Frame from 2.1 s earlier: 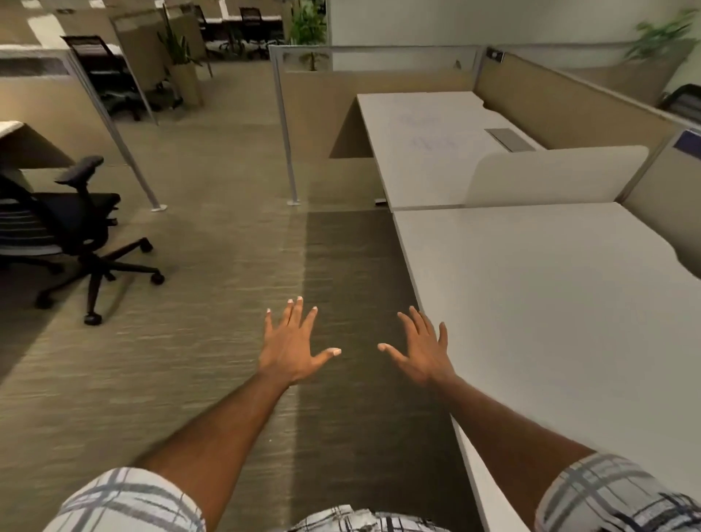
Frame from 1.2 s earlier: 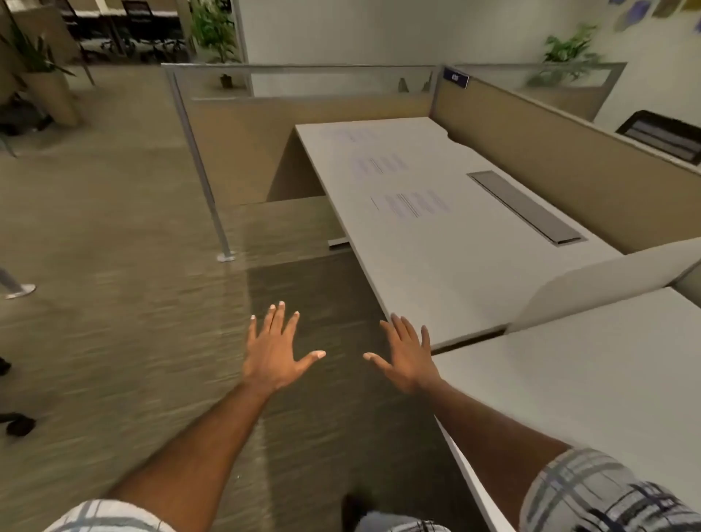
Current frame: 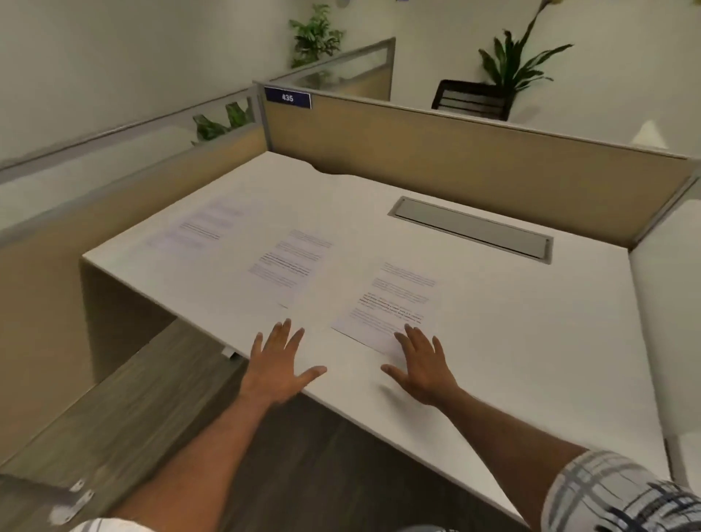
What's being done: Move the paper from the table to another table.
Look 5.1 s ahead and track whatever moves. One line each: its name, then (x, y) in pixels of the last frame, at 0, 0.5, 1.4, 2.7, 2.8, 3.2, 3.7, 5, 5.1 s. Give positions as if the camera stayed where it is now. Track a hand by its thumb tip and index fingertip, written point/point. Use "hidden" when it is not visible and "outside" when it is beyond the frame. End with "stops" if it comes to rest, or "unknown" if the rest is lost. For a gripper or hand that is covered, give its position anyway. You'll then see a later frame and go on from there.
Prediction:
printed white paper sheet: (389, 307) (389, 307) (391, 306) (617, 507) outside outside hidden hidden hidden
left hand: (324, 363)/(300, 323) (353, 301)/(339, 286) (368, 290)/(366, 286) (562, 424)/(565, 424) (614, 466)/(616, 471) outside outside unknown
right hand: (386, 361)/(398, 329) (391, 313)/(415, 300) (393, 316)/(423, 305) outside outside outside unknown

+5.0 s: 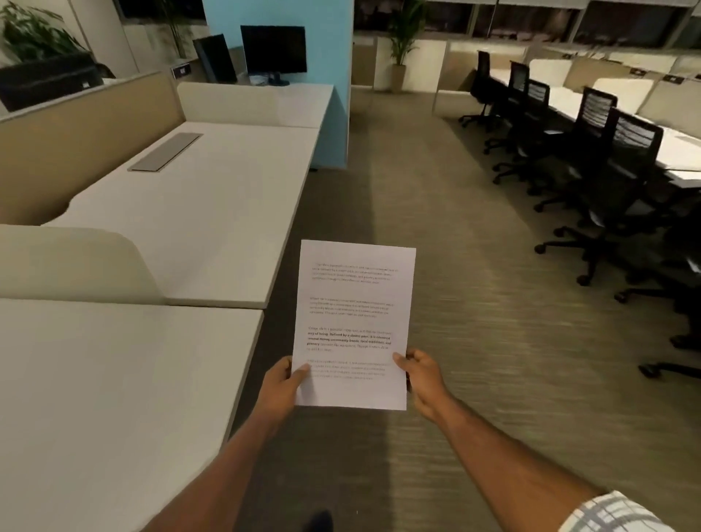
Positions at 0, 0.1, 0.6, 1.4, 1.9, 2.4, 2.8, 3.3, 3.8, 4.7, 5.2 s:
printed white paper sheet: (355, 324) (351, 297) (326, 212) (268, 165) (230, 163) (223, 166) (224, 166) (224, 166) (224, 166) hidden hidden
left hand: (309, 368)/(308, 365) (307, 336)/(307, 334) (302, 239)/(303, 236) (256, 183)/(253, 183) (233, 173)/(216, 181) (241, 171)/(218, 182) (241, 172)/(219, 183) (233, 170)/(207, 185) (252, 212)/(227, 237) (298, 391)/(308, 484) outside
right hand: (393, 358)/(393, 359) (386, 328)/(386, 328) (352, 240)/(351, 238) (292, 168)/(291, 166) (253, 161)/(251, 160) (244, 164)/(239, 161) (247, 158)/(234, 163) (235, 159)/(215, 165) (240, 201)/(209, 207) (253, 407)/(206, 450) outside

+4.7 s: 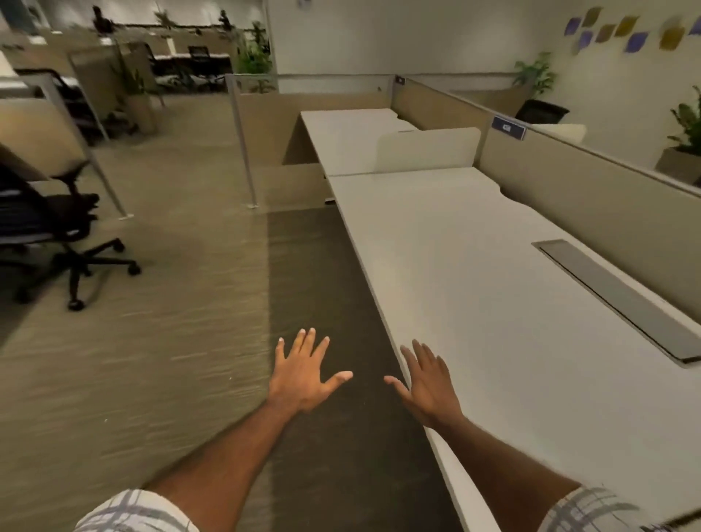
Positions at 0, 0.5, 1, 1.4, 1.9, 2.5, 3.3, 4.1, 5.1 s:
left hand: (350, 369)/(325, 334) (310, 271)/(289, 254) (287, 208)/(276, 199) (295, 179)/(286, 173) (297, 149)/(291, 145) (289, 128)/(287, 125) (313, 114)/(314, 110) (335, 120)/(342, 118) (339, 121)/(342, 122)
right hand: (388, 373)/(402, 344) (332, 275)/(341, 259) (306, 213)/(318, 205) (308, 185)/(318, 179) (307, 157)/(316, 152) (298, 133)/(308, 131) (319, 121)/(329, 121) (334, 119)/(347, 126) (335, 128)/(346, 129)

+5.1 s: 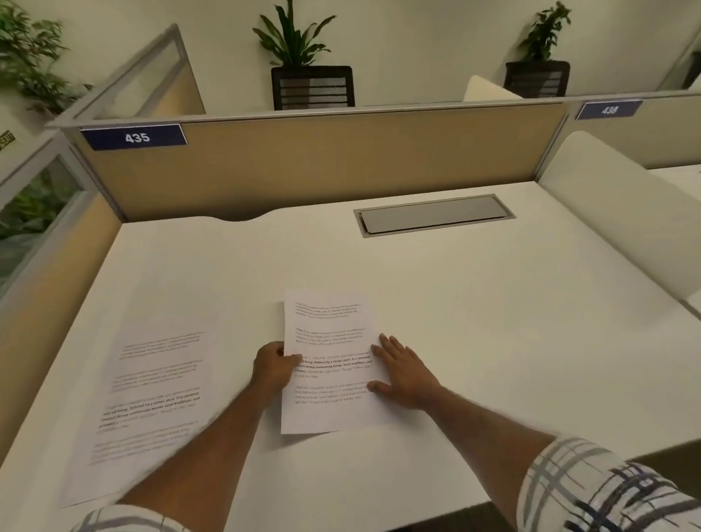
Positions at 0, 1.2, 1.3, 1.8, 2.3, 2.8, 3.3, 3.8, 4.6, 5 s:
printed white paper sheet: (332, 358) (626, 412) (683, 427) outside outside outside outside outside outside outside
left hand: (302, 360)/(300, 352) (562, 373)/(566, 371) (611, 382)/(617, 380) outside outside outside outside outside outside outside
right hand: (369, 380)/(376, 342) (680, 448)/(679, 444) outside outside outside outside outside outside outside outside

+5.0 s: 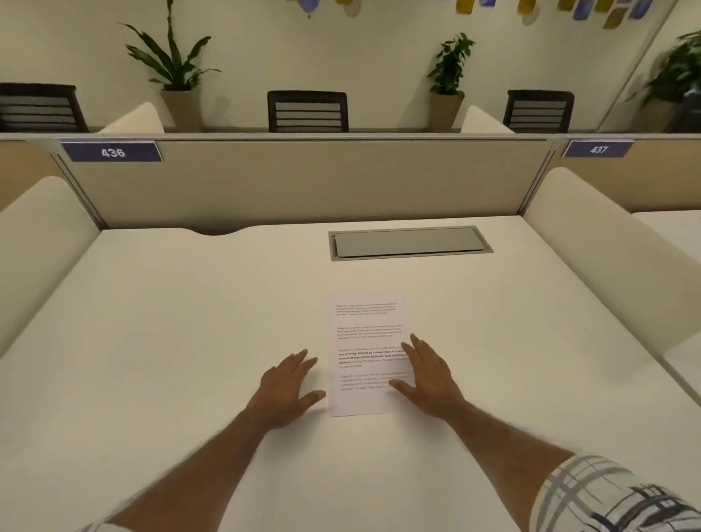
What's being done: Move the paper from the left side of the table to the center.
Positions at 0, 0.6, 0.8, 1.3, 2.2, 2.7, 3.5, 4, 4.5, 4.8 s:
left hand: (325, 391)/(313, 355) (153, 459)/(136, 416) outside/(25, 498) outside outside outside outside outside outside outside
right hand: (393, 378)/(405, 342) (223, 420)/(228, 372) (144, 457)/(145, 405) outside outside outside outside outside outside outside

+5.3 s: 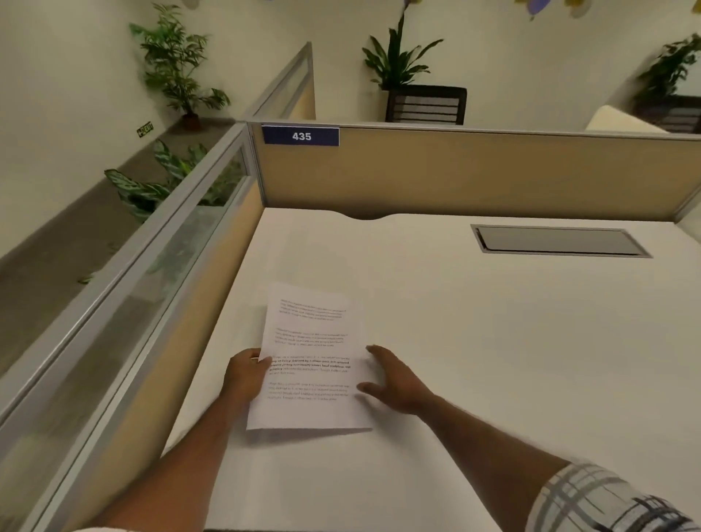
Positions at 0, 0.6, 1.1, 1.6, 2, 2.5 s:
printed white paper sheet: (310, 358) (428, 349) (545, 355) (558, 361) (552, 355) (558, 357)
left hand: (268, 360)/(269, 358) (388, 342)/(389, 338) (500, 351)/(501, 350) (520, 363)/(506, 352) (542, 384)/(509, 362) (545, 386)/(511, 360)
right hand: (360, 385)/(371, 346) (479, 370)/(480, 371) (605, 381)/(601, 379) (611, 379)/(609, 372) (601, 390)/(600, 369) (615, 387)/(603, 367)

